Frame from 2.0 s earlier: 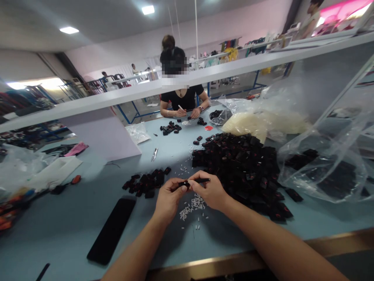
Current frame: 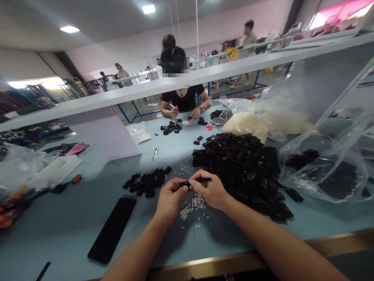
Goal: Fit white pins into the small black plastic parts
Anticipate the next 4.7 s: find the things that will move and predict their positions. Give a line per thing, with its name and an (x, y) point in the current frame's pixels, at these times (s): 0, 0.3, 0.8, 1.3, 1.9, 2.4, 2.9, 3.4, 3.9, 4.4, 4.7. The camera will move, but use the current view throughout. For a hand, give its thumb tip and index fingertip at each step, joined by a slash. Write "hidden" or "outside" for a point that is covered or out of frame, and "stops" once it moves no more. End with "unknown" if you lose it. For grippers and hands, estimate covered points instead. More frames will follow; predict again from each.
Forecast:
thin black hand tool: (202, 180) (202, 180) (202, 180) (205, 174) (195, 183) (203, 173) (209, 169) (215, 168) (213, 169) (205, 177) (197, 188)
small black plastic part: (185, 184) (185, 184) (185, 184) (186, 182) (185, 182) (190, 171) hidden hidden hidden hidden hidden
left hand: (188, 187)/(186, 182) (188, 187)/(186, 181) (187, 186)/(185, 181) (186, 185)/(185, 179) (184, 183)/(184, 180) (178, 177)/(181, 179) (178, 177)/(180, 179) (162, 173)/(163, 170) (169, 178)/(170, 173) (170, 180)/(172, 173) (176, 180)/(178, 173)
right hand: (192, 181)/(190, 183) (191, 182)/(190, 184) (192, 180)/(191, 183) (195, 173)/(192, 174) (189, 185)/(186, 184) (192, 172)/(195, 176) (200, 166)/(198, 167) (203, 163)/(202, 165) (201, 165)/(199, 168) (196, 172)/(195, 183) (198, 189)/(196, 190)

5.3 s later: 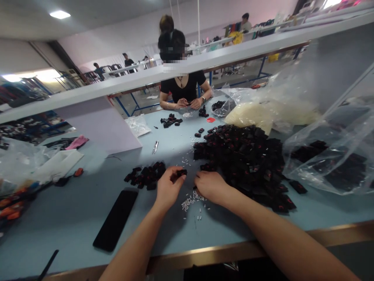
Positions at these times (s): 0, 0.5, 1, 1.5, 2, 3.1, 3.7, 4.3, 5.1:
small black plastic part: (181, 173) (183, 174) (184, 176) (187, 177) stops
left hand: (184, 176)/(182, 170) (186, 177)/(183, 169) (185, 177)/(183, 171) (188, 179)/(185, 172) (188, 179)/(185, 172) (188, 178)/(185, 172) (188, 179)/(185, 172) stops
right hand: (199, 184)/(198, 185) (193, 172)/(192, 175) (192, 170)/(193, 173) (191, 173)/(191, 175) stops

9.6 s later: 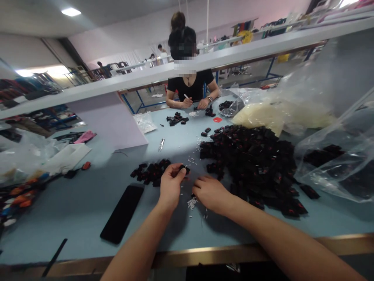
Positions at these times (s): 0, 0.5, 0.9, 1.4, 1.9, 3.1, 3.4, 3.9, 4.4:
thin black hand tool: (202, 176) (198, 182) (209, 166) stops
small black plastic part: (184, 169) (185, 171) (190, 172) (194, 175) (194, 176) (195, 176) (191, 176) (191, 178) (192, 180)
left hand: (186, 169)/(183, 166) (186, 170)/(183, 166) (190, 173)/(187, 167) (194, 177)/(191, 170) (195, 178)/(192, 171) (194, 177)/(192, 169) (193, 175)/(190, 170) (194, 177)/(192, 172) (195, 178)/(193, 172)
right hand: (196, 193)/(195, 194) (200, 184)/(198, 183) (201, 169)/(198, 168) (198, 172)/(198, 172) (198, 175)/(198, 174) (200, 176)/(203, 174) (200, 170)/(205, 171) stops

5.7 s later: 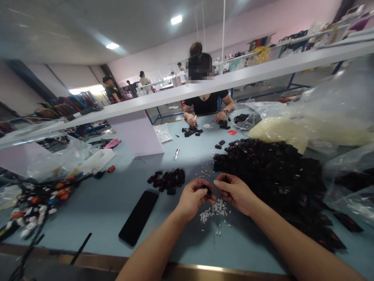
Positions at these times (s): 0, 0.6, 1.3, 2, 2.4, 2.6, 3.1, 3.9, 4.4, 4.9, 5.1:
small black plastic part: (207, 190) (207, 191) (206, 188) (205, 187) (205, 186) (204, 187) (203, 186) (204, 186) (205, 184) stops
left hand: (210, 191)/(208, 185) (209, 191)/(207, 186) (206, 187)/(204, 181) (206, 188)/(203, 182) (206, 187)/(204, 181) (206, 187)/(203, 181) (204, 187)/(202, 181) (204, 187)/(202, 182) (205, 182)/(203, 178) (204, 182)/(202, 180) (206, 184)/(203, 182)

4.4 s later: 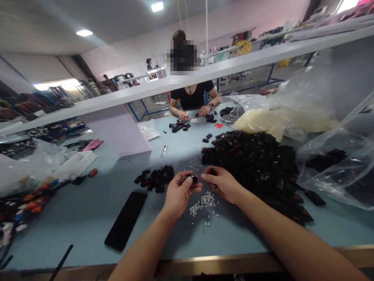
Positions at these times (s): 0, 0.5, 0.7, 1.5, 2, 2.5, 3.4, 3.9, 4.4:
left hand: (192, 178)/(191, 173) (191, 177)/(189, 175) (193, 179)/(191, 178) (191, 177)/(192, 176) (191, 177)/(193, 176) (193, 177)/(195, 177) stops
right hand: (201, 175)/(207, 177) (201, 175)/(207, 177) (199, 177)/(204, 178) (202, 168)/(201, 179) (208, 164)/(204, 175) (202, 173)/(202, 175) stops

